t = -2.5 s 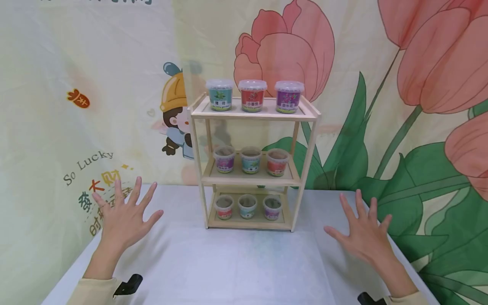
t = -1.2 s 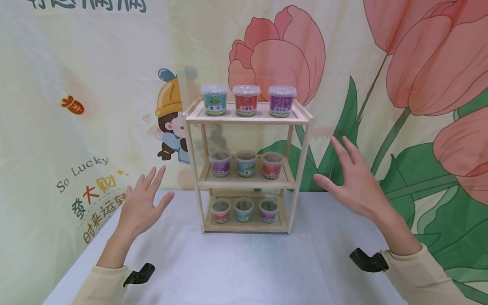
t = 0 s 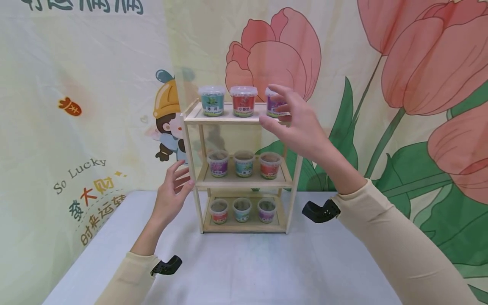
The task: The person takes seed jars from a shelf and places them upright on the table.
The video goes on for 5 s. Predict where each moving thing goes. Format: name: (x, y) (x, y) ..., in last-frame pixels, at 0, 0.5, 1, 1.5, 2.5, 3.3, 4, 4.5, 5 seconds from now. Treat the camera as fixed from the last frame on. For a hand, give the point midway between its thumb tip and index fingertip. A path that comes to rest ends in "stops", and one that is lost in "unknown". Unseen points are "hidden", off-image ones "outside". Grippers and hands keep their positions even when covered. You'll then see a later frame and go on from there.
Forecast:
teal-labeled seed jar: (212, 102) (212, 102) (212, 102) (212, 102) (208, 101) (206, 102) (203, 102) (201, 107) (211, 132)
right hand: (262, 101) (234, 96) (219, 96) (211, 93) (202, 96) (202, 99) (198, 100) (197, 108) (207, 131)

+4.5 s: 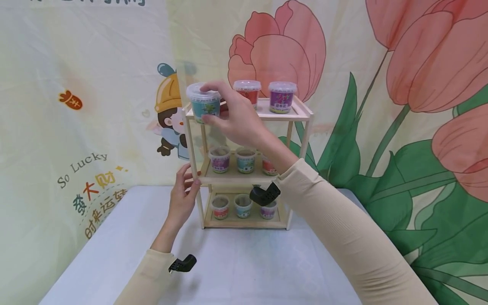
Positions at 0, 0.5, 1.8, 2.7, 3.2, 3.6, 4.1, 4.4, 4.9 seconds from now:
teal-labeled seed jar: (204, 103) (214, 127) (227, 168) (220, 194) (219, 206) (215, 217) (212, 224) (211, 227) (208, 232)
right hand: (201, 104) (210, 127) (224, 171) (216, 197) (214, 210) (210, 220) (208, 228) (206, 231) (204, 236)

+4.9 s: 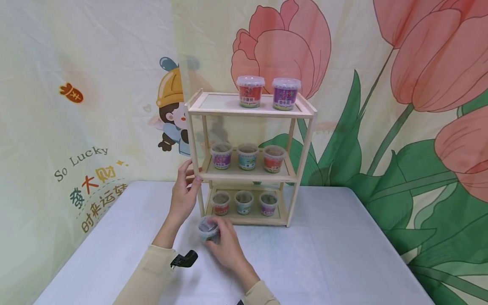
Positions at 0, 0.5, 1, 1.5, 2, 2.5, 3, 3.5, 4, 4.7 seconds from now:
right hand: (204, 232) (204, 234) (204, 236) (203, 235) (203, 236) (204, 236) (216, 223) (233, 191) (252, 157) (259, 100)

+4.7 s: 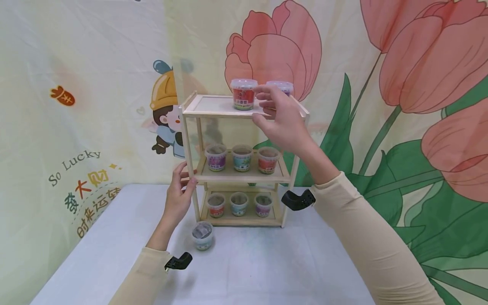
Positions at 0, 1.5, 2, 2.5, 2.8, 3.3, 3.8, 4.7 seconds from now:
right hand: (253, 102) (235, 92) (234, 92) (235, 93) (234, 93) (234, 94) (233, 95) (236, 98)

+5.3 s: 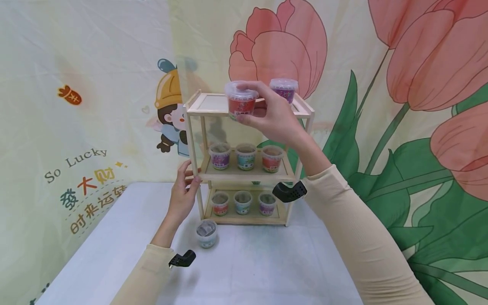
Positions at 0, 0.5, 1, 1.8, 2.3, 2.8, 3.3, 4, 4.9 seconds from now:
red-labeled seed jar: (242, 101) (241, 109) (238, 122) (236, 139) (237, 149) (237, 158) (236, 168) (235, 182) (235, 199)
right hand: (236, 104) (237, 112) (234, 124) (232, 142) (232, 151) (233, 161) (232, 171) (231, 186) (230, 202)

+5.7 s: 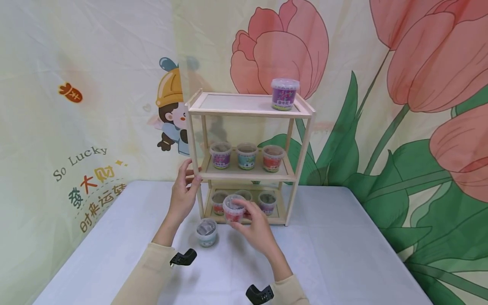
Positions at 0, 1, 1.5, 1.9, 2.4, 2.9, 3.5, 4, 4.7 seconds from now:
red-labeled seed jar: (234, 209) (232, 222) (232, 226) (231, 229) stops
right hand: (230, 213) (228, 226) (227, 229) (227, 232) (226, 234) (227, 234) (227, 234) (232, 233) (247, 202)

